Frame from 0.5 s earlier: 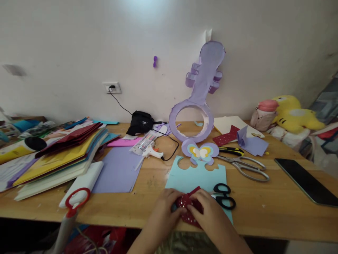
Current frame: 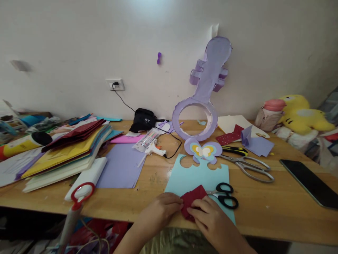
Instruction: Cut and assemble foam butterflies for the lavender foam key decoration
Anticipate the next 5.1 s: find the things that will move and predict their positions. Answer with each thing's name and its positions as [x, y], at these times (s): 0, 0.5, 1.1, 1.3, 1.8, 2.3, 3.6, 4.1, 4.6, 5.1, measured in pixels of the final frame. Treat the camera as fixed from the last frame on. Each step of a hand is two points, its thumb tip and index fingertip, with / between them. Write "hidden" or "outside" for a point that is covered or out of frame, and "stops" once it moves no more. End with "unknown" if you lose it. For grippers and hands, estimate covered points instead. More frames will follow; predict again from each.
red star-patterned paper: [193, 201] [192, 201] [192, 201] [192, 201] [192, 201] [191, 201] [196, 208] [197, 210] [197, 205] [193, 204]
left hand: [176, 209]/[186, 211] [177, 201]/[183, 204] [176, 205]/[177, 209] [176, 201]/[177, 206] [178, 196]/[179, 197] [177, 197]/[177, 200] [187, 205]/[193, 194] [186, 207]/[195, 203] [193, 217]/[197, 205] [181, 226]/[188, 207]
right hand: [196, 213]/[184, 212] [198, 216]/[185, 213] [197, 216]/[183, 210] [196, 215]/[184, 210] [197, 216]/[184, 210] [198, 216]/[184, 209] [201, 197]/[192, 194] [204, 198]/[194, 203] [205, 214]/[193, 206] [189, 228]/[196, 218]

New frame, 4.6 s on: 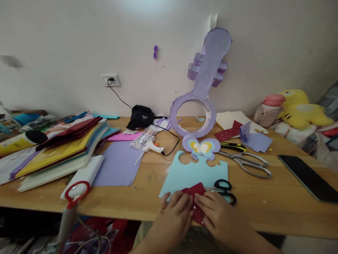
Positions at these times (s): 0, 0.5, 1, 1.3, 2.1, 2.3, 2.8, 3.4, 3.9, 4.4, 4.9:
red star-patterned paper: [195, 201] [191, 200] [191, 196] [192, 193] [190, 204] [192, 206] [193, 204] [194, 202] stops
left hand: [191, 213]/[196, 201] [180, 222]/[186, 204] [177, 215]/[177, 188] [188, 204]/[173, 172] [179, 200]/[182, 184] [181, 208]/[193, 200] [188, 211]/[194, 198] [191, 212]/[196, 201] [190, 211]/[194, 200] [190, 212]/[195, 202] [189, 213]/[195, 203]
right hand: [203, 211]/[191, 203] [187, 224]/[194, 214] unknown

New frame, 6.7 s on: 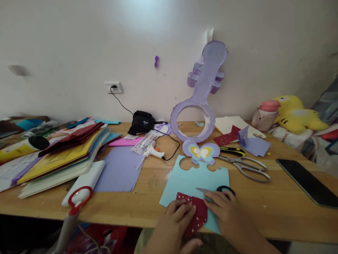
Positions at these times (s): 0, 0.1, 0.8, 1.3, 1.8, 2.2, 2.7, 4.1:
red star-patterned paper: [195, 212] [193, 214] [186, 208] stops
left hand: [198, 239]/[196, 209] [188, 221]/[190, 200] [177, 212]/[183, 200] [176, 213]/[185, 203] [178, 213]/[189, 215] [174, 218]/[188, 221] [173, 212]/[178, 214] [173, 210]/[176, 209]
right hand: [220, 210]/[201, 204] [217, 209]/[200, 202] [192, 206]/[182, 201] [193, 203]/[183, 200] [193, 202]/[183, 203] [188, 208]/[183, 204] stops

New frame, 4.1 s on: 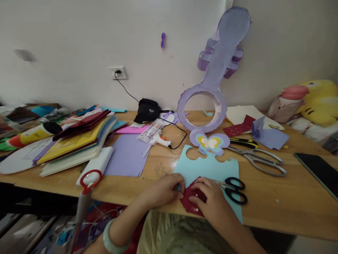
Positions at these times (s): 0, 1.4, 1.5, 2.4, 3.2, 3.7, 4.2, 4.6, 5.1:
red star-patterned paper: [193, 198] [200, 210] [198, 212] [195, 206] [194, 207] [194, 209] [194, 207] [194, 198] [192, 198]
left hand: [180, 197]/[182, 196] [191, 198]/[200, 199] [191, 196]/[200, 199] [182, 199]/[192, 192] [186, 193]/[191, 196] [186, 204]/[194, 198] [190, 210]/[195, 203] [191, 230]/[195, 205] [173, 196]/[175, 179]
right hand: [195, 197]/[190, 193] [207, 189]/[205, 197] [207, 191]/[207, 199] [205, 198]/[200, 200] [202, 194]/[197, 195] [208, 200]/[196, 200] [209, 212]/[194, 207] [174, 229]/[186, 205] [191, 204]/[193, 208]

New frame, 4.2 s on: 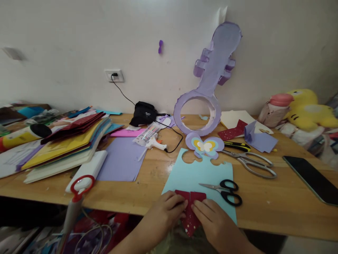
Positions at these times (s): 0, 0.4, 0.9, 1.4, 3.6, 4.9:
red star-patterned paper: [190, 210] [190, 201] [188, 201] [191, 158] [201, 147] [207, 141]
white hot glue gun: [155, 143] [155, 143] [155, 143] [155, 143] [60, 103] outside
left hand: [186, 214]/[191, 206] [186, 234]/[191, 208] [169, 200]/[171, 182] [198, 167]/[197, 156] [80, 111]/[82, 116] [169, 112]/[169, 104]
right hand: [204, 215]/[190, 210] [170, 233]/[182, 209] [187, 208]/[188, 212] [198, 171]/[191, 159] [208, 146]/[206, 147] [212, 144]/[207, 146]

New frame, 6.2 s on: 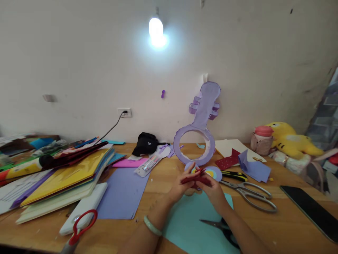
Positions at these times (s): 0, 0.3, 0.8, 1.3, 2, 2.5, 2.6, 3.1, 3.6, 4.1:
left hand: [197, 181]/[200, 171] [199, 184]/[192, 183] [200, 189]/[193, 185] [200, 189]/[197, 184] [199, 183]/[194, 175] [201, 180]/[195, 185] [199, 177]/[194, 187] [195, 172]/[194, 178] [198, 173]/[197, 182] [201, 179]/[197, 180]
right hand: [196, 180]/[196, 178] [197, 181]/[200, 182] [199, 182]/[203, 182] [199, 181]/[200, 181] [198, 177]/[200, 176] [199, 179]/[201, 181] [200, 177]/[204, 180] [198, 176]/[205, 184] [197, 176]/[202, 186] [204, 174]/[205, 181]

